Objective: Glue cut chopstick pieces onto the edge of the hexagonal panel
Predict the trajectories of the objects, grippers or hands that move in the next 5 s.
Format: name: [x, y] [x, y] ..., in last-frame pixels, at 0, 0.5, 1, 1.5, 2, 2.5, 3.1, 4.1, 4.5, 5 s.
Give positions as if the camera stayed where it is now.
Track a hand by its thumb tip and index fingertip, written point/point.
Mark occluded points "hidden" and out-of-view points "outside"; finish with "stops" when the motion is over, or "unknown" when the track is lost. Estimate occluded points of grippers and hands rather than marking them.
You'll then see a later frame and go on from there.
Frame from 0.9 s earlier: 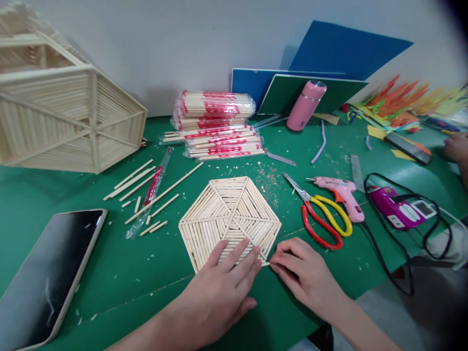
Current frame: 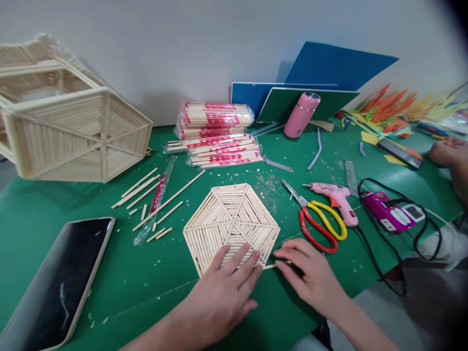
wooden chopstick: [267, 267] [268, 268] [264, 269] [247, 273] [236, 279] [237, 278] [237, 277] [268, 270] [266, 268] [267, 266]
left hand: [255, 302]/[264, 271] [257, 301]/[265, 270] [258, 303]/[266, 270] [235, 285]/[241, 258] [202, 293]/[207, 293] [199, 294]/[208, 288] [198, 293]/[209, 290] [260, 276]/[261, 276] [263, 274]/[260, 278] [265, 271]/[261, 278]
right hand: [285, 259]/[279, 255] [319, 228]/[318, 218] [274, 269]/[270, 270] [275, 271]/[265, 270] [274, 272]/[266, 272] [274, 272]/[266, 272] [274, 271]/[263, 270] [273, 270]/[267, 270] [272, 268]/[268, 271] [273, 267]/[271, 270]

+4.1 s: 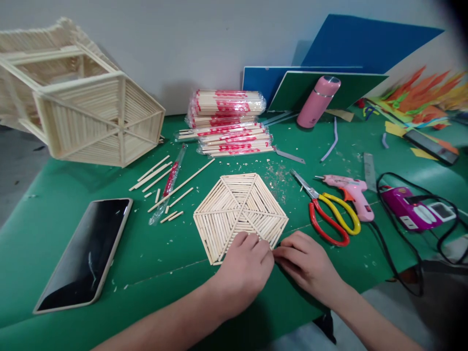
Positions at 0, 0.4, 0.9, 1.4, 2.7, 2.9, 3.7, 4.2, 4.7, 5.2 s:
wooden chopstick: [273, 257] [271, 255] [273, 253] [276, 252] [243, 209] [243, 209] [247, 213] [254, 230] [260, 243] [264, 248]
red and yellow scissors: [325, 207] [325, 207] [325, 207] [325, 207] [322, 205] [324, 205] [297, 256] [292, 259] [297, 272] [296, 276]
left hand: [265, 262]/[267, 262] [268, 260]/[265, 264] [270, 257]/[266, 264] [274, 256]/[273, 262] [244, 216]/[246, 221] [243, 215]/[243, 215] [249, 221]/[249, 221] [259, 235]/[258, 233] [262, 247]/[269, 252] [263, 252]/[272, 258]
right hand: [279, 257]/[272, 256] [278, 256]/[274, 258] [279, 254]/[277, 257] [285, 252]/[284, 258] [329, 221]/[335, 212] [327, 219]/[335, 217] [290, 274]/[292, 237] [284, 279]/[283, 236] [291, 288]/[283, 267] [286, 293]/[283, 263]

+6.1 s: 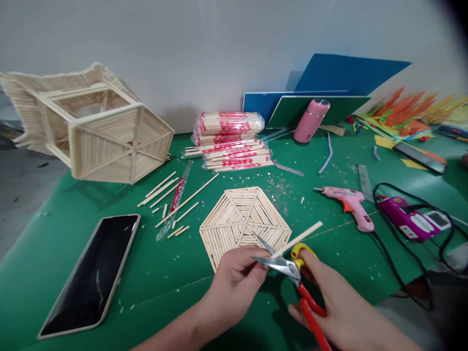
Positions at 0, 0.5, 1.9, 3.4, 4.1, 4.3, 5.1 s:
wooden chopstick: [271, 257] [274, 261] [274, 266] [273, 270] [273, 262] stops
red and yellow scissors: [301, 283] [307, 289] [308, 292] [305, 295] [305, 289] [302, 281] [302, 281]
left hand: [270, 264]/[279, 277] [277, 268]/[277, 282] [278, 279]/[281, 285] [277, 276]/[278, 290] [279, 270]/[277, 281] [276, 263]/[276, 267] [278, 268]/[277, 277]
right hand: [295, 306]/[293, 274] [303, 302]/[299, 287] [308, 309]/[304, 293] [303, 309]/[299, 290] [300, 304]/[299, 285] [298, 301]/[295, 280] [299, 307]/[300, 280]

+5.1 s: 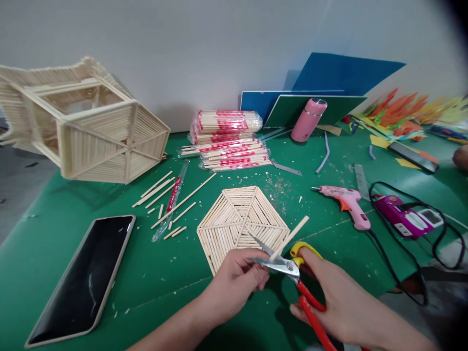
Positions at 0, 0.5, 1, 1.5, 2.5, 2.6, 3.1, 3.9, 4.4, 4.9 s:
wooden chopstick: [271, 259] [274, 274] [276, 272] [239, 232] [158, 296] [154, 288] [175, 273] [254, 302] [255, 289] [259, 256]
red and yellow scissors: [301, 281] [306, 294] [310, 287] [324, 224] stops
short chopstick offcut: hidden hidden hidden hidden [297, 235] [315, 203] [306, 198] [310, 206] stops
left hand: [278, 268]/[276, 277] [276, 272]/[276, 300] [274, 269]/[274, 288] [242, 240]/[245, 248] [224, 255]/[229, 249] [219, 249]/[222, 241] [231, 265]/[242, 251] [246, 306]/[251, 297] [217, 291]/[226, 277] [212, 278]/[223, 259]
right hand: [298, 306]/[298, 279] [308, 310]/[300, 288] [318, 316]/[302, 266] [325, 230]/[331, 216] [305, 235]/[296, 239] [319, 212]/[309, 205] [307, 198]/[306, 195] [278, 301]/[269, 301] [281, 288]/[272, 286] [282, 259]/[278, 258]

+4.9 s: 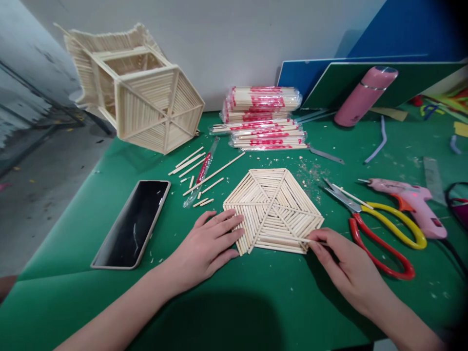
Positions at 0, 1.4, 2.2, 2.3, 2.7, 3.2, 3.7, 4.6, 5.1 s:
wooden chopstick: [285, 239] [289, 252] [282, 255] [280, 255] [275, 254] [275, 254] [281, 251] [288, 246] [286, 246]
left hand: [234, 249]/[246, 234] [255, 254]/[253, 239] [264, 265]/[273, 237] [262, 264]/[273, 238] [259, 260]/[273, 242] [257, 258]/[273, 242] [256, 254]/[269, 255] [255, 247]/[269, 254] [255, 251]/[274, 245]
right hand: [312, 246]/[307, 245] [317, 256]/[308, 253] [310, 258]/[299, 253] [308, 258]/[297, 253] [304, 256]/[295, 254] [304, 258]/[293, 254] [304, 256]/[294, 245] [322, 246]/[316, 244] [321, 246]/[315, 244]

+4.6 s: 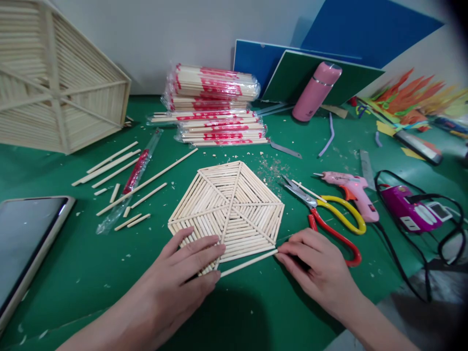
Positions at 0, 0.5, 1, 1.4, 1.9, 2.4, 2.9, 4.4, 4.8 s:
wooden chopstick: [247, 263] [245, 264] [246, 264] [266, 255] [265, 255] [266, 254] [268, 255] [242, 268] [247, 265]
left hand: [205, 275]/[224, 280] [206, 281]/[230, 268] [214, 288]/[231, 267] [259, 279]/[268, 258] [255, 278]/[266, 255] [256, 279]/[265, 255] [260, 279]/[266, 259] [194, 287]/[205, 288] [214, 287]/[215, 294]

